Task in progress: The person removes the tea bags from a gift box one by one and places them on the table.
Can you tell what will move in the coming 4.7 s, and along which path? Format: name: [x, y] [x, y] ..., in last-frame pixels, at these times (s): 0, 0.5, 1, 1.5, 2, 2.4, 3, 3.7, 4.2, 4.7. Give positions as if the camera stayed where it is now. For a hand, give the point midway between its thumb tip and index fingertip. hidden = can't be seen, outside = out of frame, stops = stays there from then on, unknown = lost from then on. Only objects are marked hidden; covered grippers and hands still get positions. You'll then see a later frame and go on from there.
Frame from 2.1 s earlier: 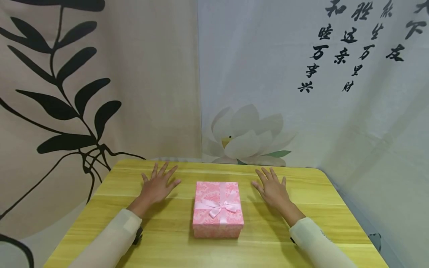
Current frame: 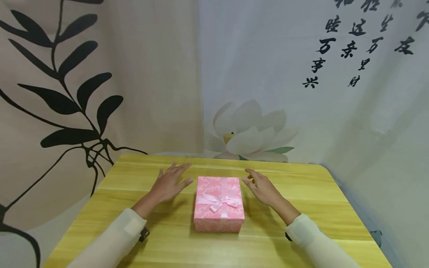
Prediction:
pink gift box lid with bow: [219, 199] [219, 199] [219, 199] [219, 199] [219, 199] [219, 199] [219, 198] [218, 198] [218, 195] [219, 190]
left hand: [188, 171] [193, 175] [195, 176] [197, 179] [197, 181] [197, 181] [197, 180] [197, 179] [197, 176] [197, 171]
right hand: [240, 173] [236, 177] [234, 179] [232, 180] [231, 182] [232, 181] [232, 180] [233, 182] [233, 179] [234, 174]

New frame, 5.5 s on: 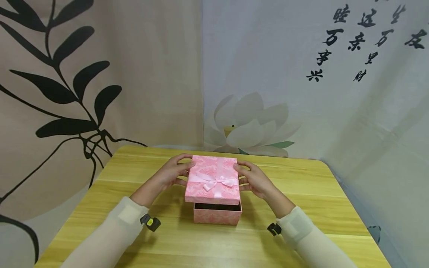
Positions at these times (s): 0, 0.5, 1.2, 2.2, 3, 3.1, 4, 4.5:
pink gift box lid with bow: [213, 179] [206, 178] [198, 176] [183, 178] [175, 176] [173, 176] [165, 175] [161, 176]
left hand: [191, 160] [184, 158] [175, 157] [162, 158] [154, 157] [152, 157] [146, 159] [142, 159]
right hand: [231, 164] [225, 163] [217, 162] [205, 165] [198, 165] [196, 164] [187, 165] [181, 166]

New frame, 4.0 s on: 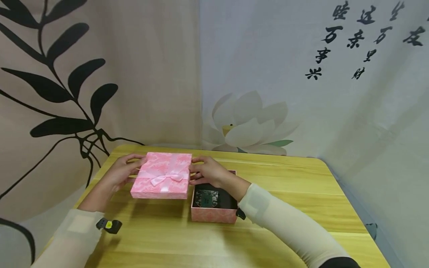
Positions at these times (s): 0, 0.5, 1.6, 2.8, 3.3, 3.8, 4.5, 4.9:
pink gift box lid with bow: [163, 175] [159, 175] [157, 185] [155, 192] stops
left hand: [143, 158] [140, 158] [136, 166] [132, 170] [134, 170] [133, 169] [133, 167] [135, 162]
right hand: [185, 164] [179, 165] [176, 167] [172, 168] [170, 168] [168, 170] [170, 168] [173, 164]

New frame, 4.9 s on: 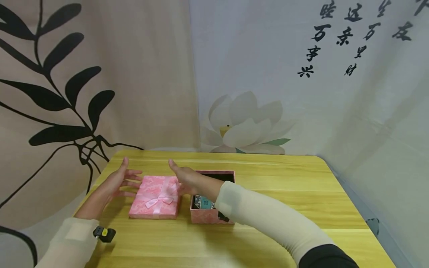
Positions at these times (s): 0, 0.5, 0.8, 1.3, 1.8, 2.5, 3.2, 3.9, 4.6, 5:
left hand: [133, 166] [137, 161] [144, 158] [155, 157] [169, 157] [184, 160] [192, 169] [194, 174] stops
right hand: [170, 166] [170, 163] [174, 161] [186, 159] [201, 158] [212, 162] [216, 167] [215, 167] [205, 174] [201, 183]

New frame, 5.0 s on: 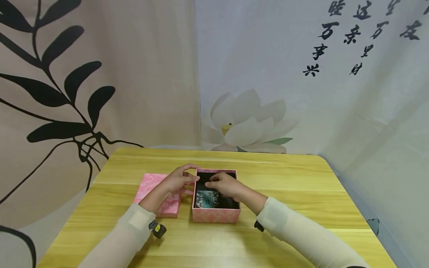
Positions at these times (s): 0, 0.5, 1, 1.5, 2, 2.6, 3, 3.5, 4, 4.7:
dark tea bag with teal label: [207, 199] [207, 199] [206, 199] [207, 199] [207, 198] [208, 193] [211, 187] [224, 179] [239, 174] [255, 175]
right hand: [203, 182] [203, 186] [201, 195] [201, 197] [200, 195] [200, 186] [205, 180] [219, 170] [234, 166] [251, 167]

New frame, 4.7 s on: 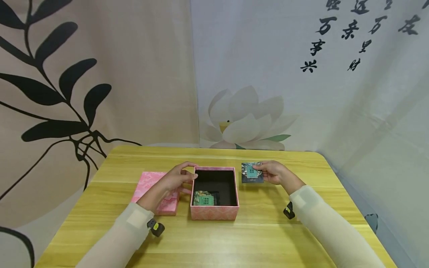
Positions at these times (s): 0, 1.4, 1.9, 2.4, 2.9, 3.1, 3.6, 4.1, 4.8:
right hand: [249, 164] [258, 169] [245, 163] [234, 163] [225, 164] [222, 166] [212, 171] [203, 176] [200, 178]

